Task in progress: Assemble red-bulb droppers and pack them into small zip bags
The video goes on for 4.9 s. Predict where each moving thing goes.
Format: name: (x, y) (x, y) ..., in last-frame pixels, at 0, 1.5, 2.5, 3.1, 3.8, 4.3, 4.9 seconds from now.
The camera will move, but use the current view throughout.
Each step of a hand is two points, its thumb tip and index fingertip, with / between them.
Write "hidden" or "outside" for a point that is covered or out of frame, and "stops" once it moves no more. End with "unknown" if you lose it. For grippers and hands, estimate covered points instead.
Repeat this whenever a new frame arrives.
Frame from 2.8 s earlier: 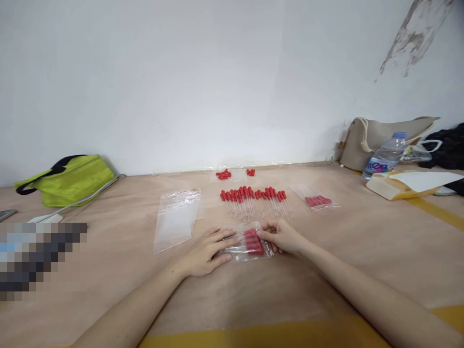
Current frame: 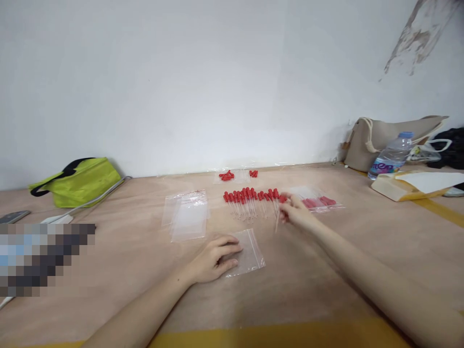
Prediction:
small clear zip bag: (241, 254) (249, 246) stops
red-bulb dropper: (280, 209) (255, 249) stops
red-bulb dropper: hidden hidden (247, 195) (276, 196) (269, 224) (252, 240) (252, 245)
left hand: (236, 262)/(245, 249) (232, 265)/(242, 245) (234, 266)/(245, 250) (234, 262)/(245, 245) (234, 261)/(242, 235) (233, 262)/(243, 237) (234, 263)/(243, 247)
right hand: (279, 204)/(280, 194) (268, 247)/(263, 247) (243, 191)/(244, 189) (278, 178)/(278, 178) (280, 215)/(282, 216) (265, 236)/(262, 239) (279, 198)/(280, 191)

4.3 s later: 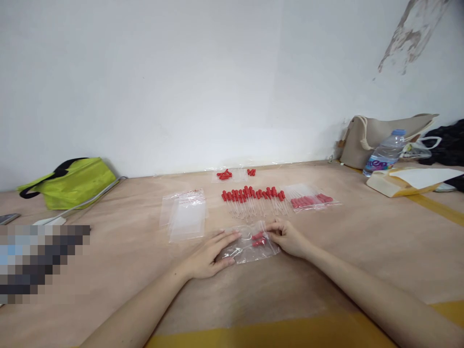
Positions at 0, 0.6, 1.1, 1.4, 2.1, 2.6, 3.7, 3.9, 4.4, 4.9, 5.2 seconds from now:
red-bulb dropper: hidden (279, 197) (281, 194) (285, 213) (266, 228) (253, 240) (249, 236) (249, 236) (249, 236) hidden hidden
red-bulb dropper: hidden hidden hidden hidden hidden hidden (276, 193) (288, 208) (281, 218) (255, 238) (252, 239)
left hand: (233, 260)/(242, 236) (234, 262)/(243, 246) (233, 262)/(243, 245) (233, 261)/(243, 245) (234, 261)/(242, 235) (234, 260)/(241, 232) (233, 261)/(243, 245) (233, 260)/(244, 242) (233, 260)/(244, 242) (234, 260)/(243, 237) (233, 260)/(243, 237)
right hand: (264, 234)/(262, 238) (277, 196)/(278, 190) (279, 192)/(283, 178) (283, 210)/(291, 200) (275, 220)/(276, 217) (269, 233)/(262, 216) (275, 195)/(279, 179) (282, 207)/(293, 188) (280, 213)/(284, 207) (265, 238)/(268, 234) (266, 236)/(263, 239)

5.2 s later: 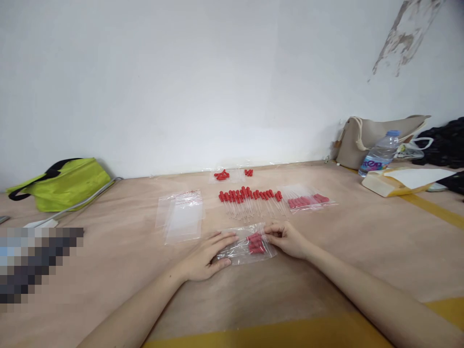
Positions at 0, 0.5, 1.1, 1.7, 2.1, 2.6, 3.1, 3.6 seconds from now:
red-bulb dropper: hidden hidden (271, 201) (281, 208) (280, 215) (278, 220) (264, 231) (249, 240)
right hand: (263, 237)/(260, 240) (272, 238)/(266, 241) (272, 206)/(270, 199) (278, 208)/(285, 190) (278, 213)/(287, 203) (276, 218)/(284, 208) (267, 233)/(267, 229) (263, 233)/(265, 228)

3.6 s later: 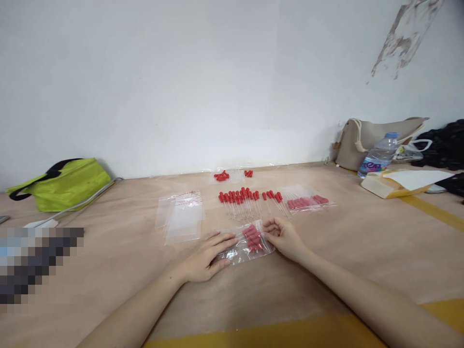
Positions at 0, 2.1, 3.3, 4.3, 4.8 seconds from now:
small clear zip bag: (246, 243) (290, 201) stops
small clear zip bag: (183, 218) (183, 217) (234, 243) (245, 251) (244, 250)
red-bulb dropper: hidden hidden (277, 194) (273, 226) (260, 245)
left hand: (229, 261)/(240, 241) (206, 228)/(201, 218) (223, 263)/(234, 246) (232, 267)/(243, 247) (232, 267)/(242, 246)
right hand: (263, 233)/(264, 228) (296, 200)/(302, 196) (270, 196)/(272, 190) (272, 225)/(275, 213) (262, 251)/(263, 248)

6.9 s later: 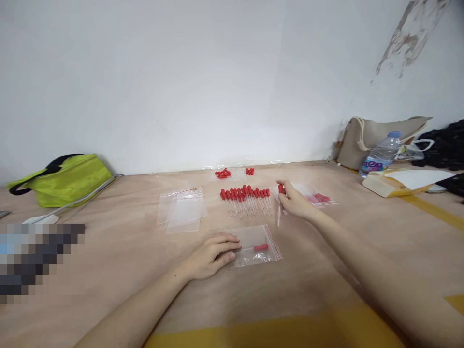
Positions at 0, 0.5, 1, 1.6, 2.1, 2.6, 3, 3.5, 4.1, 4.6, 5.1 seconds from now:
red-bulb dropper: (280, 200) (289, 213) (286, 216) (258, 237) (250, 235) stops
red-bulb dropper: hidden hidden hidden hidden hidden (267, 200) (283, 203) (283, 214) (291, 212) (268, 228) (252, 239)
left hand: (234, 256)/(244, 248) (232, 258)/(245, 246) (232, 259)/(245, 246) (234, 258)/(244, 236) (234, 258)/(246, 245) (233, 258)/(243, 248) (233, 258)/(246, 242) stops
right hand: (277, 195)/(276, 184) (289, 209)/(292, 198) (285, 212)/(290, 203) (268, 233)/(263, 232) (273, 223)/(270, 225) (264, 197)/(263, 192) (283, 198)/(286, 184) (283, 212)/(289, 201) (289, 208)/(298, 197) (275, 223)/(274, 219) (265, 233)/(265, 234)

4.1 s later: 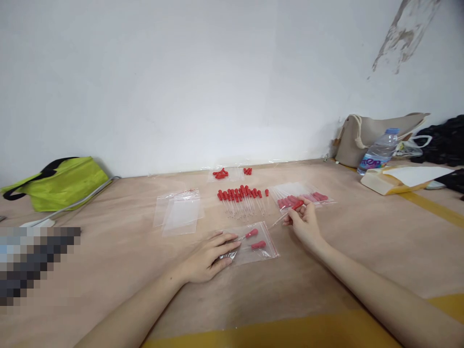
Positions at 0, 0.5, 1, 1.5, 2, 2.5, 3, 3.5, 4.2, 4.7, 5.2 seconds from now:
red-bulb dropper: (289, 212) (265, 228) (250, 240) (247, 239) (247, 239) (247, 239) hidden hidden hidden hidden hidden
red-bulb dropper: (268, 200) (268, 200) (268, 200) (268, 200) (272, 195) (278, 213) (271, 222) (249, 235) hidden hidden hidden
red-bulb dropper: hidden hidden hidden hidden hidden hidden hidden (261, 201) (261, 201) (261, 201) (269, 207)
left hand: (230, 260)/(243, 244) (230, 260)/(242, 244) (230, 259)/(244, 245) (230, 260)/(241, 248) (229, 262)/(232, 249) (229, 262)/(238, 248) (230, 262)/(239, 244) unknown
right hand: (287, 208)/(295, 197) (272, 224)/(272, 220) (263, 234)/(263, 234) (273, 200)/(273, 195) (269, 196)/(273, 186) (276, 214)/(284, 198) (273, 221)/(281, 213) (265, 236)/(261, 228) (272, 217)/(269, 211) (261, 196)/(263, 192) unknown

